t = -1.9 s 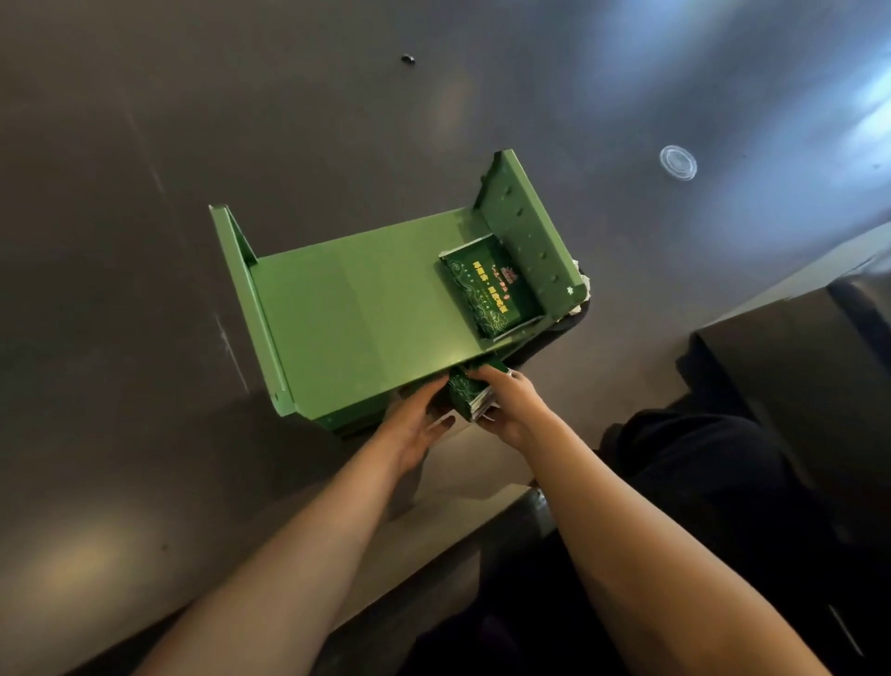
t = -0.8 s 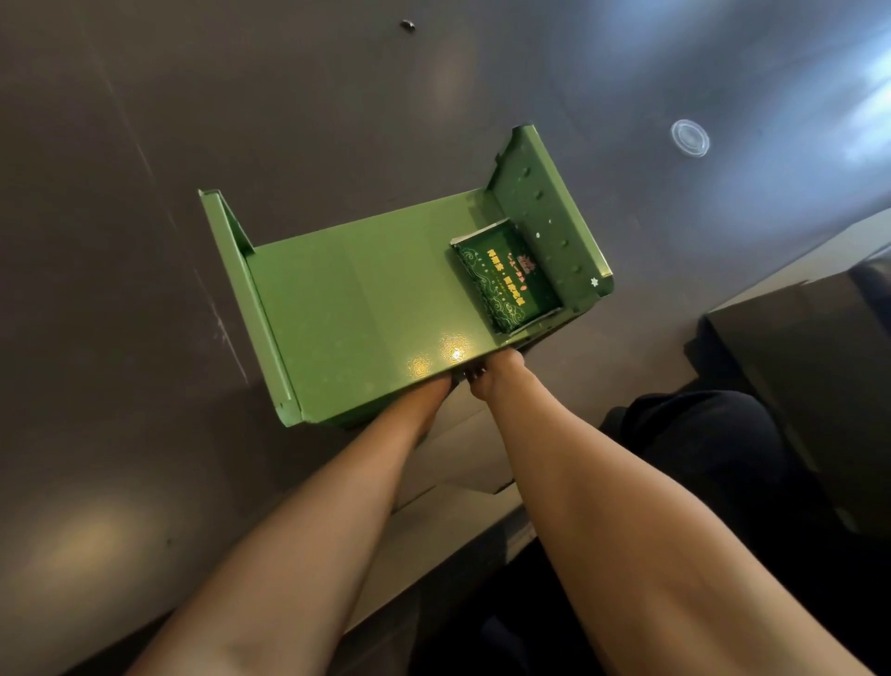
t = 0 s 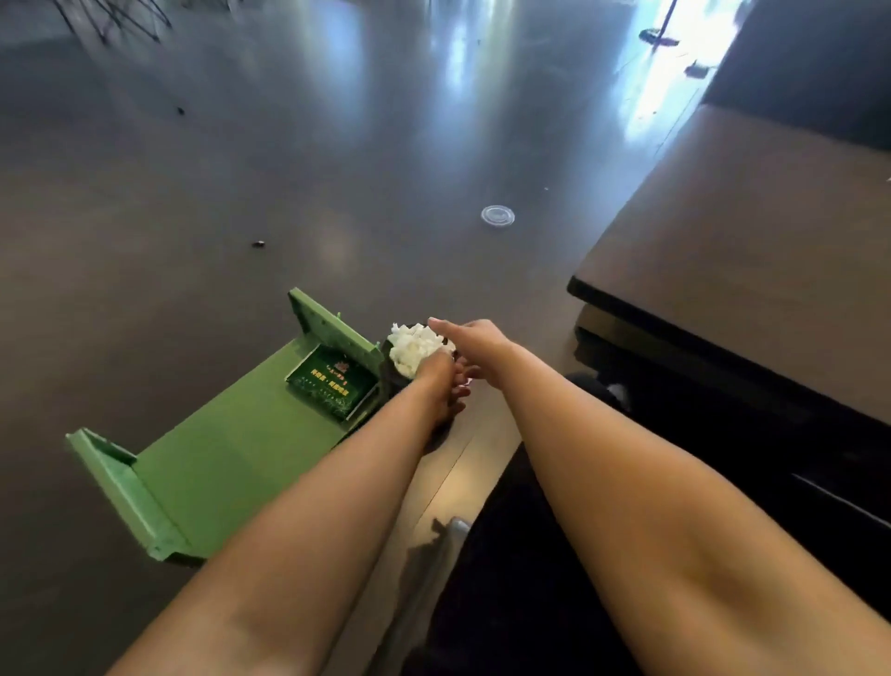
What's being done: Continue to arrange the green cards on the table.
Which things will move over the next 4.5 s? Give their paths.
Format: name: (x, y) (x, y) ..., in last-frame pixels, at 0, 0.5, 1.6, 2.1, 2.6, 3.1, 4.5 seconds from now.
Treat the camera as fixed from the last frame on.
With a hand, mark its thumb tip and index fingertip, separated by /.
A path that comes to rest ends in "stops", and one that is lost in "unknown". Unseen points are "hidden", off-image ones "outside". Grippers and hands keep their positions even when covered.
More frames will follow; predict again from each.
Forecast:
left hand: (448, 344)/(475, 369) (623, 96)/(645, 132) outside outside outside outside outside
right hand: (426, 322)/(445, 346) (653, 60)/(671, 72) outside outside outside outside outside

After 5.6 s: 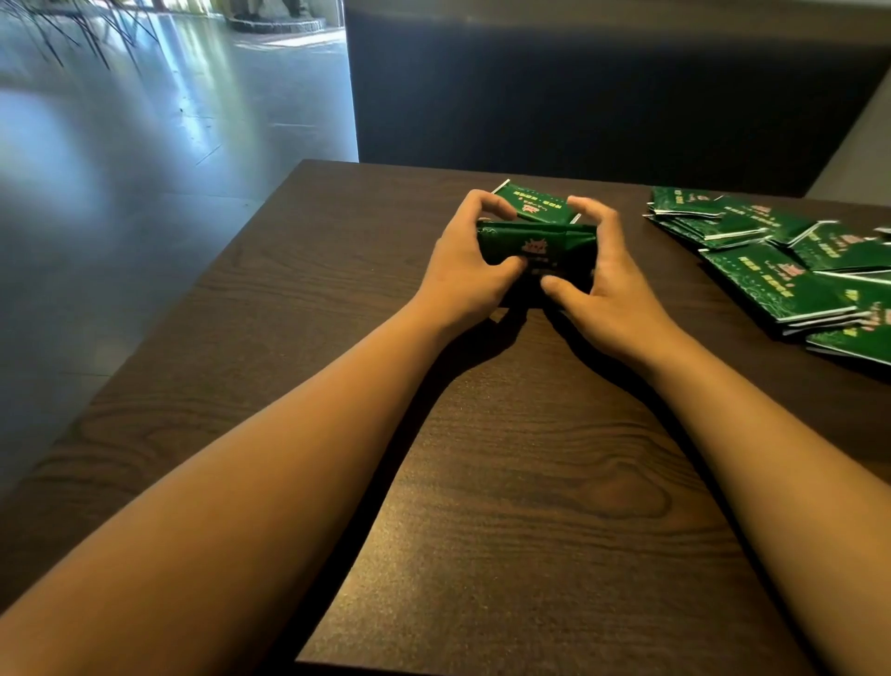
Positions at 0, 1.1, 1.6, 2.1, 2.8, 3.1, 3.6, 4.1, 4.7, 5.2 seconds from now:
green packet built into a stack: (537, 255) (468, 212) (488, 229) (486, 227) (496, 241) (495, 245) (559, 265) (542, 258) stops
green packet: (536, 205) (533, 245) (581, 265) (579, 274) (613, 230) (576, 246) (563, 273) hidden hidden hidden
green packet: (775, 282) (775, 282) (775, 282) (775, 282) (775, 282) (775, 282) (775, 282) (775, 282) (789, 290) (688, 273)
left hand: (517, 259)/(510, 214) (454, 226)/(428, 199) (467, 232)/(449, 205) (465, 231)/(447, 205) (473, 240)/(464, 215) (480, 239)/(483, 219) (533, 267)/(528, 225) (523, 263)/(514, 213) stops
right hand: (546, 276)/(567, 198) (520, 251)/(537, 241) (572, 306)/(607, 222) (567, 313)/(587, 239) (637, 239)/(636, 214) (603, 251)/(599, 234) (587, 253)/(613, 187) (634, 216)/(646, 175) (643, 274)/(685, 234) (633, 287)/(657, 253)

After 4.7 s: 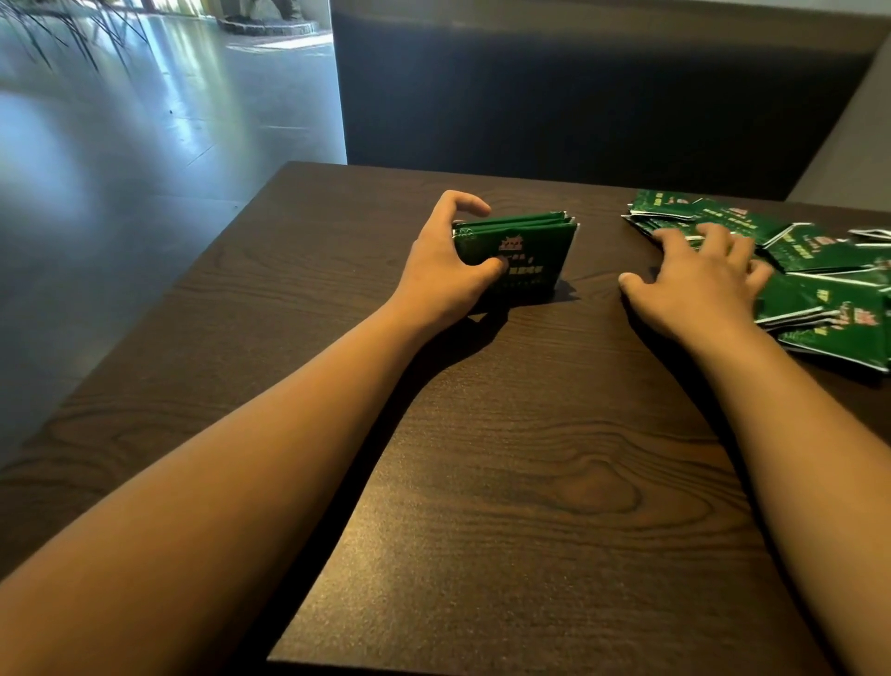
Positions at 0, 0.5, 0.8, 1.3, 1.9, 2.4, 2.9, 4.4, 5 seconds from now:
green packet built into a stack: (515, 256) (516, 256) (515, 255) (502, 253) (502, 253) (517, 253) (532, 265) (521, 261) (521, 260)
green packet: (763, 290) (666, 274) (646, 274) (610, 265) (609, 233) (525, 283) (533, 276) hidden hidden
green packet: hidden hidden hidden hidden hidden (734, 287) (734, 287) (722, 284) (626, 272)
left hand: (499, 262)/(487, 213) (500, 260)/(486, 215) (500, 259)/(486, 216) (487, 253)/(470, 206) (478, 251)/(470, 206) (480, 235)/(495, 224) (516, 275)/(508, 213) (506, 266)/(494, 208) (505, 266)/(491, 209)
right hand: (620, 274)/(661, 235) (611, 287)/(634, 253) (608, 288)/(634, 246) (581, 299)/(616, 210) (637, 226)/(630, 211) (544, 269)/(545, 238) (538, 281)/(547, 206) (614, 279)/(649, 264) (590, 285)/(612, 258)

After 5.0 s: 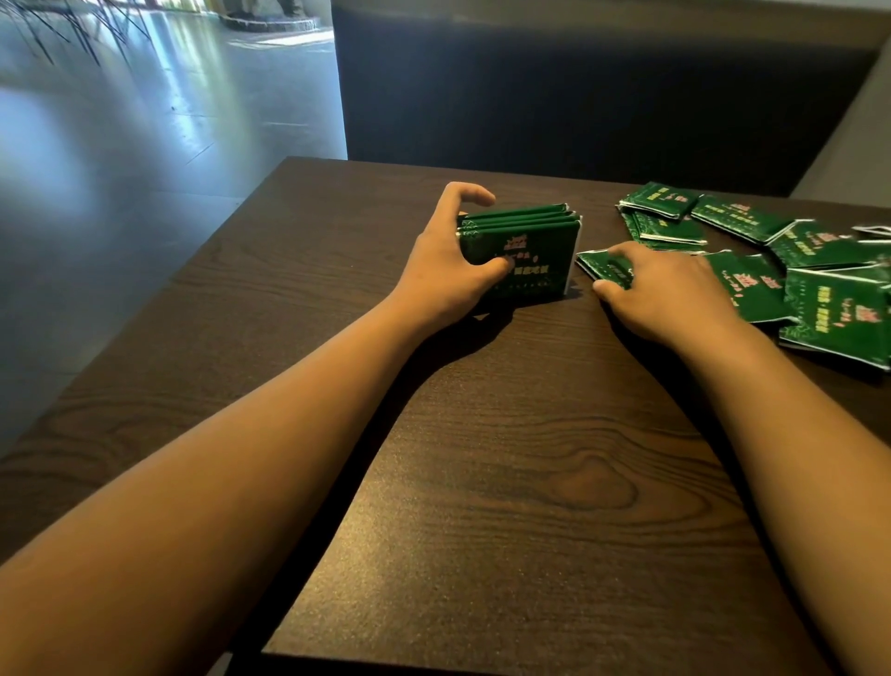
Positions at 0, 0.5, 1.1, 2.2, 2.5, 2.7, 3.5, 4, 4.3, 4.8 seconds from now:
green packet built into a stack: (521, 255) (512, 249) (502, 246) (522, 251) (517, 245) (560, 233) (771, 260) (638, 249) (506, 227) (423, 194)
green packet: (626, 268) (614, 253) (623, 226) (528, 259) hidden hidden hidden hidden hidden hidden
green packet: (745, 286) (745, 286) (745, 286) (745, 286) (745, 286) (745, 286) (837, 284) (711, 268) (634, 259) (502, 242)
green packet: (835, 316) (835, 316) (835, 316) (835, 316) (835, 316) (835, 316) (817, 332) (594, 321) (497, 302) (492, 296)
green packet: hidden hidden hidden hidden outside outside outside (718, 325) (623, 285) (638, 282)
left hand: (505, 261)/(491, 204) (499, 254)/(482, 198) (491, 254)/(470, 198) (521, 274)/(493, 195) (511, 264)/(495, 203) (556, 247)/(541, 184) (780, 262)/(740, 223) (646, 249)/(613, 211) (508, 228)/(479, 199) (419, 207)/(387, 181)
right hand: (591, 281)/(613, 255) (583, 288)/(633, 202) (643, 215)/(643, 199) (559, 268)/(552, 195) (559, 263)/(561, 192) (636, 245)/(627, 186) outside (658, 304)/(696, 262) (553, 276)/(593, 232) (530, 229)/(542, 206)

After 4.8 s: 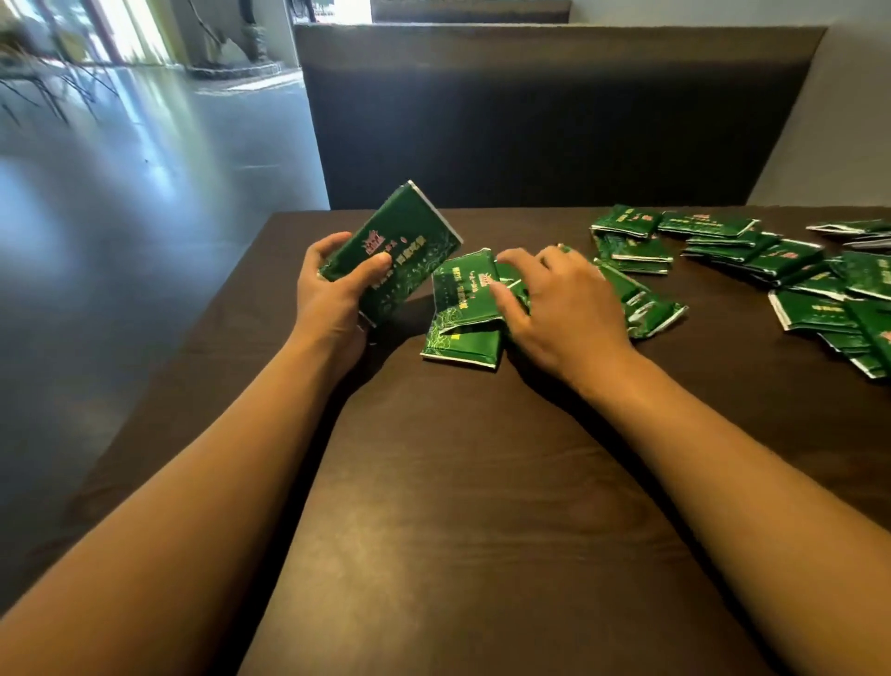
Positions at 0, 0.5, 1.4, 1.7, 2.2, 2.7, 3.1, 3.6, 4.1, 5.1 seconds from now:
green packet built into a stack: (393, 252) (402, 275) (388, 307) (399, 304) (420, 308) (419, 309) (391, 292) (387, 294) (400, 296) (429, 299)
green packet: (471, 289) (501, 287) (430, 286) (429, 307) (431, 315) hidden hidden hidden hidden hidden
green packet: (464, 343) (464, 343) (464, 343) (464, 343) (464, 343) (464, 343) (464, 343) (467, 325) (481, 312) (449, 346)
left hand: (389, 266)/(358, 242) (403, 281)/(365, 242) (368, 290)/(373, 254) (380, 264)/(378, 252) (416, 317)/(391, 258) (414, 318)/(380, 249) (382, 305)/(354, 252) (381, 302)/(348, 255) (402, 300)/(358, 254) (412, 313)/(401, 261)
right hand: (493, 280)/(503, 254) (486, 307)/(522, 291) (473, 297)/(451, 277) (471, 298)/(443, 263) (437, 328)/(423, 248) (445, 336)/(424, 255) (423, 335)/(455, 241) (458, 351)/(466, 297) (486, 342)/(493, 243) (467, 337)/(460, 309)

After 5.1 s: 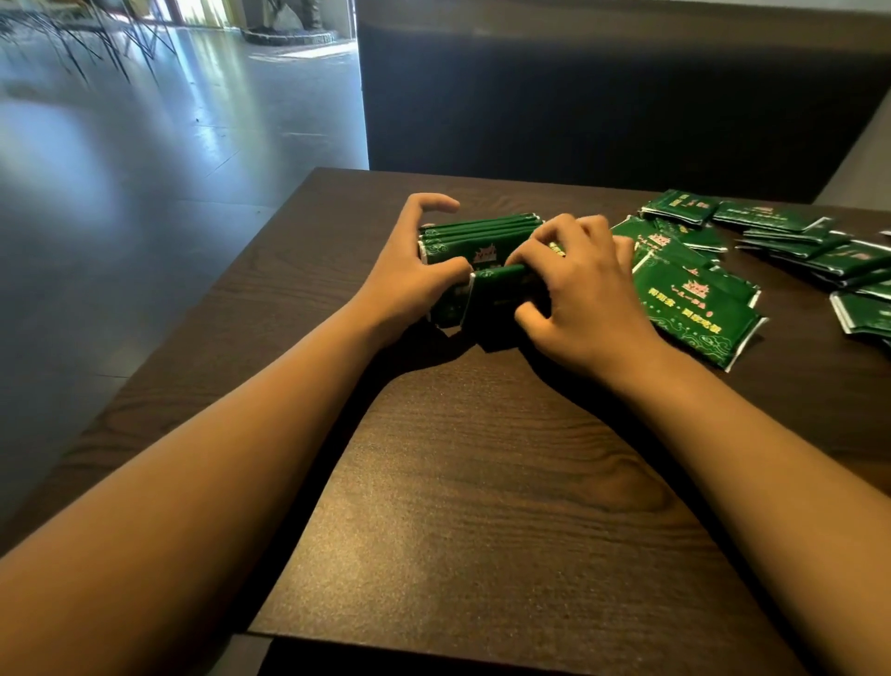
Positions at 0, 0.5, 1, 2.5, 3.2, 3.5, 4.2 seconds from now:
green packet built into a stack: (482, 255) (499, 274) (501, 282) (487, 259) (488, 259) (493, 264) (496, 275)
green packet: (695, 308) (695, 308) (695, 308) (647, 288) (632, 263) (605, 235) (510, 291)
left hand: (462, 269)/(456, 211) (505, 274)/(468, 205) (517, 301)/(480, 201) (480, 279)/(450, 205) (482, 278)/(451, 203) (487, 282)/(461, 206) (493, 305)/(481, 215)
right hand: (521, 300)/(515, 269) (514, 293)/(530, 210) (512, 304)/(500, 228) (581, 307)/(605, 252) (618, 265)/(626, 194) (613, 238)/(603, 205) (504, 275)/(502, 240)

